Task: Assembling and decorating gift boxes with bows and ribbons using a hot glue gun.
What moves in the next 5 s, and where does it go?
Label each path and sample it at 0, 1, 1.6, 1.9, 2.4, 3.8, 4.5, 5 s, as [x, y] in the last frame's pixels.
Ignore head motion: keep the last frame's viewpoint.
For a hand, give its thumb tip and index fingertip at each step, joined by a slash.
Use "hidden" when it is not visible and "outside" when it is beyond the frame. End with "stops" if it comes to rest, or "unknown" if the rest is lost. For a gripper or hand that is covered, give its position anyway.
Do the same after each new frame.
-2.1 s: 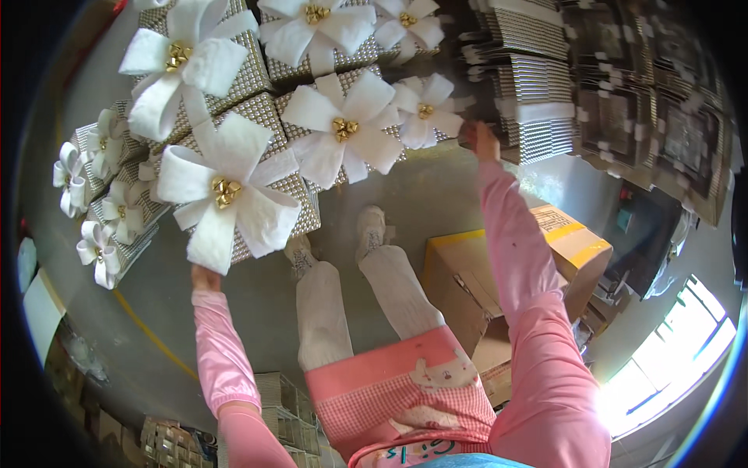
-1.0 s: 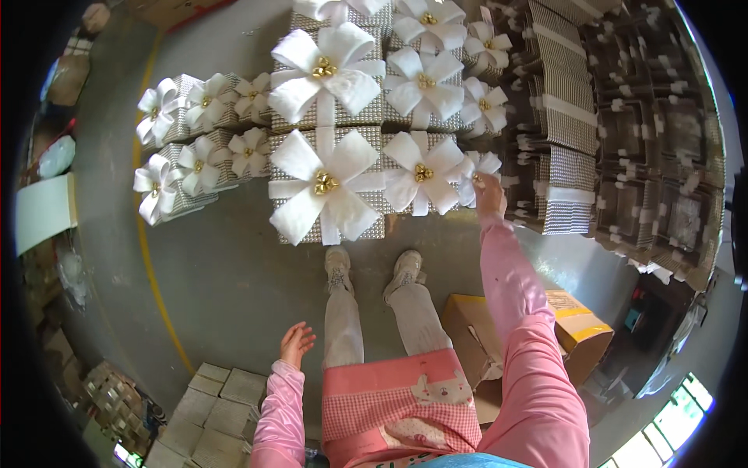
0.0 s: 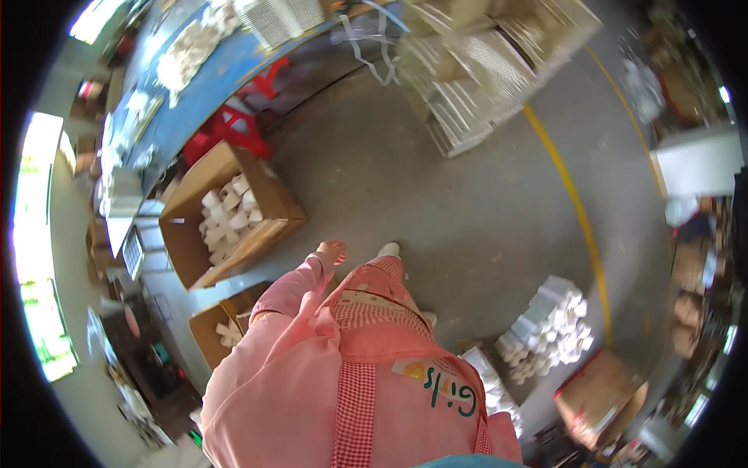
silver gift box with white bow: [280, 16] [280, 16] outside outside outside [180, 98] [184, 48] [167, 67]
left hand: [353, 248]/[354, 247] [326, 167]/[327, 165] [262, 0]/outside outside outside [160, 127]/[175, 119] [187, 36]/[193, 40] outside
right hand: [467, 360]/[465, 360] [449, 120]/[448, 121] outside outside outside [205, 61]/[210, 65] [307, 22]/[307, 26] [454, 3]/[451, 5]

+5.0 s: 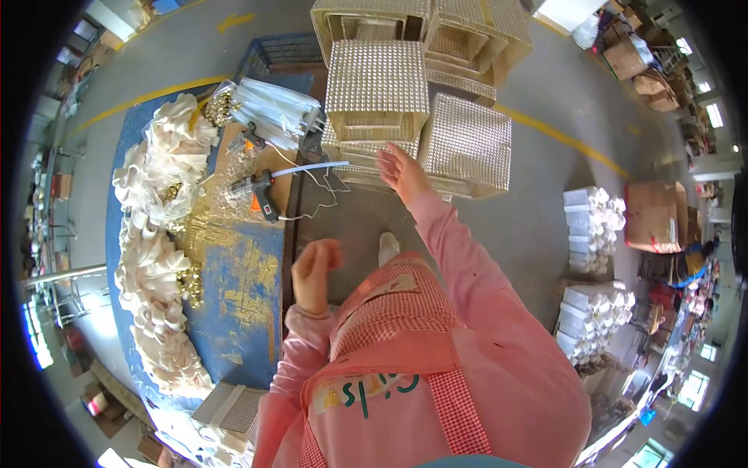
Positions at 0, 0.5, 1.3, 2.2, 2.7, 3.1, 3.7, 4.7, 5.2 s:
large studded open box: [376, 89] [376, 89] [379, 96] [255, 287] [255, 293] [247, 286] [247, 286] [251, 291] [250, 299]
small studded open box: [374, 129] [383, 139] [427, 232] [438, 211] [326, 289] [219, 366] [242, 340] [216, 358] [216, 358]
grey hot glue gun with yellow trigger: [249, 138] [249, 138] [249, 138] [249, 138] [249, 138] hidden hidden [306, 134] [287, 149]
left hand: [329, 244]/[343, 246] [336, 242]/[346, 242] [385, 106]/[400, 87] [222, 274]/[220, 266] [222, 283]/[215, 275] [292, 381]/[287, 375] [294, 387]/[292, 379] [262, 327]/[258, 327] [261, 340]/[260, 339]
right hand: [404, 149]/[393, 144] [398, 121]/[393, 115] [452, 262]/[446, 255] [479, 208]/[471, 199] [351, 289]/[339, 270] [223, 375]/[230, 363] [262, 363]/[264, 359] [313, 141]/[321, 129] [300, 155]/[307, 140]

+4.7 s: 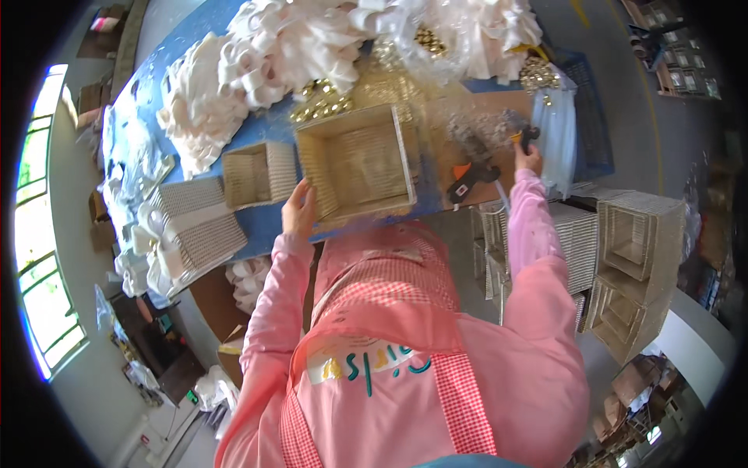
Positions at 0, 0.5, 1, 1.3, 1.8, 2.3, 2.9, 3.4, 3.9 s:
large studded open box: [356, 164] [343, 163] [355, 173] [356, 160] [356, 163] [339, 158] stops
grey hot glue gun with yellow trigger: [522, 135] [507, 128] [470, 198] [421, 204] [404, 195] [387, 137] [399, 127] [413, 144] [406, 158]
translucent glue stick: hidden hidden hidden hidden hidden hidden hidden [543, 135] [529, 213]
left hand: [316, 190]/[309, 180] [299, 194]/[295, 188] [323, 196]/[314, 183] [325, 187]/[315, 172] [330, 194]/[317, 179] [409, 200]/[411, 173] [399, 189]/[398, 168] [419, 208]/[420, 185] [429, 212]/[430, 198]
right hand: [517, 144]/[529, 146] [505, 141]/[520, 141] [469, 213]/[465, 210] [415, 223]/[422, 220] [413, 206]/[408, 220] [405, 163]/[394, 159] [536, 159]/[540, 158] [536, 160]/[543, 159] [524, 226]/[520, 222]

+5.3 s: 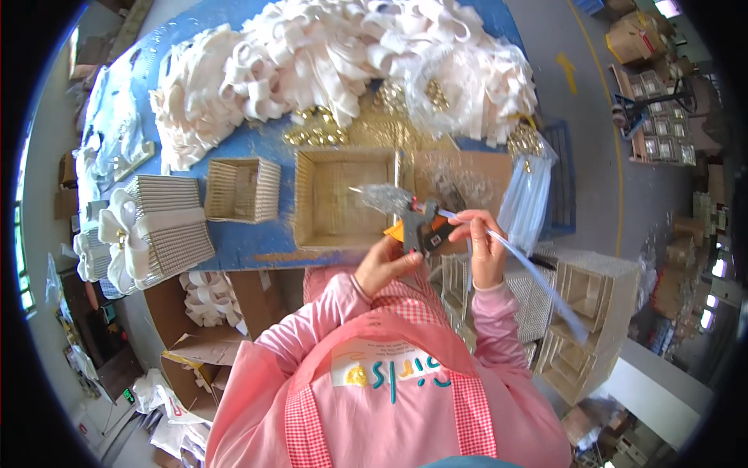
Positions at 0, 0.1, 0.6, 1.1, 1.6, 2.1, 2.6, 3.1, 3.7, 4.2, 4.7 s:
large studded open box: [347, 197] [347, 197] [347, 197] [347, 197] [357, 198] [362, 202] [363, 202] [366, 204] [366, 204] [367, 207] [363, 195]
grey hot glue gun with yellow trigger: [403, 213] [412, 219] [437, 224] [434, 230] [410, 242] [406, 250] [409, 249] [411, 252] [394, 250] [400, 256] [399, 250]
translucent glue stick: [528, 267] [521, 239] [502, 258] [514, 243] [489, 215] [482, 208] [477, 192] [487, 192] [474, 195] [484, 211] [496, 211]
left hand: [427, 257]/[428, 236] [433, 263]/[434, 242] [449, 276]/[450, 255] [374, 271]/[376, 273] [328, 252]/[336, 263] [331, 263]/[338, 274] [332, 267]/[338, 278] [332, 270]/[338, 280] [332, 270]/[337, 280] [331, 269]/[336, 279] [327, 262]/[329, 276]
right hand: [480, 217]/[466, 216] [483, 216]/[465, 209] [434, 246]/[419, 245] [443, 241]/[432, 256] [415, 253]/[418, 264] [408, 258]/[423, 269] [409, 258]/[418, 257] [414, 263]/[423, 254] [399, 262]/[406, 253] [404, 270]/[412, 259] [408, 271]/[416, 262]

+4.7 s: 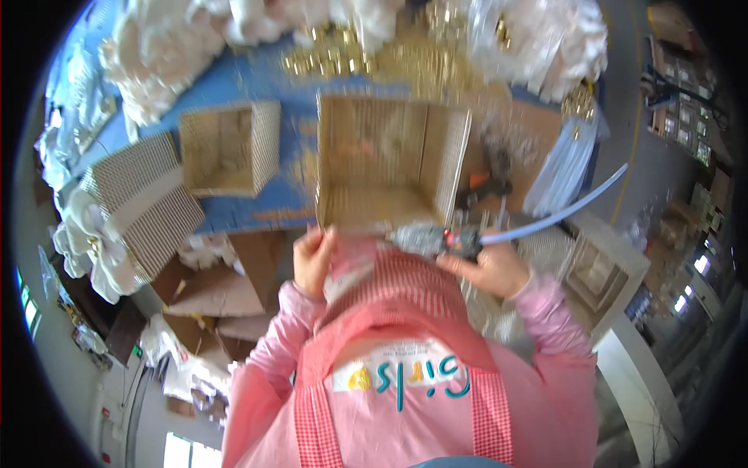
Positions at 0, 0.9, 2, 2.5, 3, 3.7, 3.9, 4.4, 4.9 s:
large studded open box: [392, 161] [385, 190] [385, 190] [385, 190] [385, 190] [385, 190] [385, 190] [383, 183] [390, 184]
grey hot glue gun with yellow trigger: [437, 241] [515, 264] [521, 256] [440, 214] [417, 209] [387, 195] [389, 195] [483, 211] [500, 244]
translucent glue stick: [561, 215] hidden hidden [489, 275] [477, 277] [457, 272] [458, 270] [511, 297] [514, 323]
white ribbon strip: hidden hidden [194, 416] [377, 253] [388, 240] [380, 220] [379, 225] [376, 231] [376, 235]
left hand: [341, 239]/[344, 255] [390, 35]/[384, 21] unknown
right hand: [449, 273]/[454, 255] [519, 281]/[506, 278] [510, 272]/[499, 257] [419, 242]/[425, 224] [404, 240]/[412, 226] [397, 218]/[406, 199] [401, 215]/[409, 199] [463, 232]/[475, 225] [480, 261]/[486, 258]

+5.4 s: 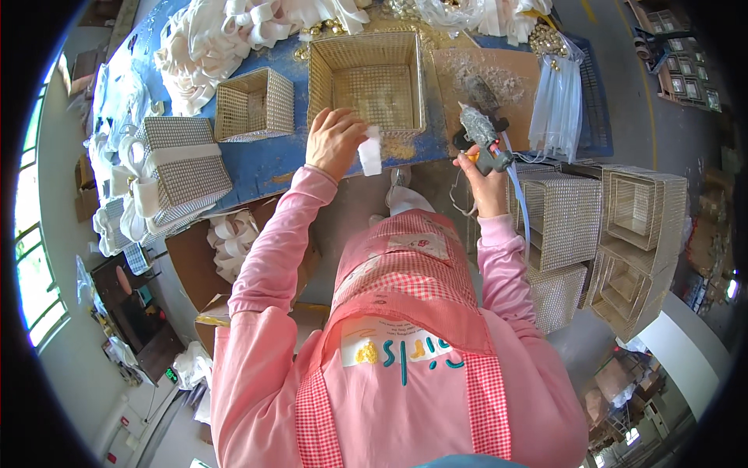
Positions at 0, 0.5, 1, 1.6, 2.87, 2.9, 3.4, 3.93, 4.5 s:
large studded open box: [367, 87] [359, 97] [376, 101] stops
grey hot glue gun with yellow trigger: [484, 140] [509, 152] [511, 149] [501, 163] [412, 38] [413, 38] [413, 53] [412, 59] [456, 62]
translucent glue stick: [522, 205] [538, 220] [544, 216] [536, 220] [553, 132] [552, 131] [533, 114] [508, 94] [560, 103]
white ribbon strip: [370, 152] [356, 105] [369, 98] [387, 112] [231, 32] [231, 35] [200, 69] [193, 76] [274, 94]
left hand: [372, 136]/[370, 124] [352, 45]/[351, 42] [321, 95]/[318, 86] [409, 195]/[408, 186] outside outside unknown
right hand: [470, 156]/[475, 155] [490, 165]/[498, 164] [493, 163]/[501, 161] [485, 179]/[491, 177] [419, 68]/[447, 49] [418, 68]/[446, 49] [419, 70]/[444, 60] [415, 70]/[430, 62] [453, 72]/[453, 76]

